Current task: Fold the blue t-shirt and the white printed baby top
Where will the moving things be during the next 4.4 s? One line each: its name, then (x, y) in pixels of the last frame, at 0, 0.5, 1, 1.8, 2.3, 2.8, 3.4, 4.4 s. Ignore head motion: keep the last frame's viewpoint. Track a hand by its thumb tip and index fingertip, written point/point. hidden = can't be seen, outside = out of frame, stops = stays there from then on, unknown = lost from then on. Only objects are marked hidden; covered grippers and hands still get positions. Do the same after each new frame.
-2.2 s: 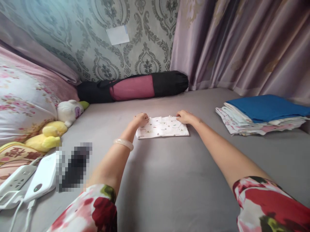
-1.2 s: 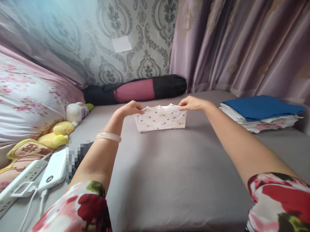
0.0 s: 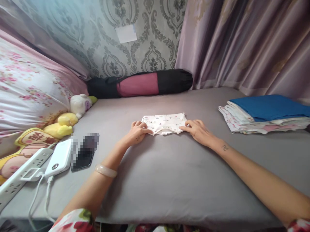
left hand: (146, 132)/(152, 134) (165, 127)/(163, 120) (167, 131)/(163, 119) (161, 122)/(160, 117) (161, 123)/(158, 118) (157, 122)/(153, 117) (153, 121)/(150, 117) (151, 120)/(147, 115)
right hand: (191, 130)/(180, 129) (168, 121)/(167, 116) (168, 123)/(166, 117) (165, 122)/(163, 116) (166, 123)/(166, 117) (170, 122)/(171, 116) (174, 120)/(176, 115) (176, 119)/(178, 113)

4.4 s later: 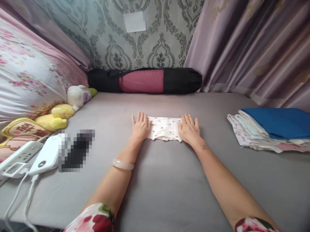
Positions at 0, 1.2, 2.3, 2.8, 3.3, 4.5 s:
left hand: (152, 122)/(148, 115) (143, 118)/(146, 116) (134, 116)/(137, 115) (135, 116)/(138, 115) (143, 117)/(146, 116) (149, 121)/(152, 119)
right hand: (179, 123)/(182, 117) (158, 125)/(162, 118) (142, 124)/(146, 117) (142, 123)/(146, 117) (151, 124)/(156, 118) unknown

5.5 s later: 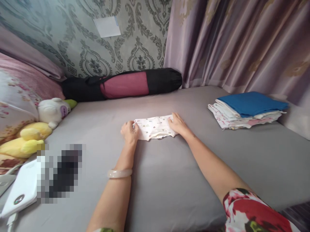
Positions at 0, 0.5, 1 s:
right hand: (170, 118)/(172, 114) (182, 116)/(180, 119) (178, 117)/(182, 122)

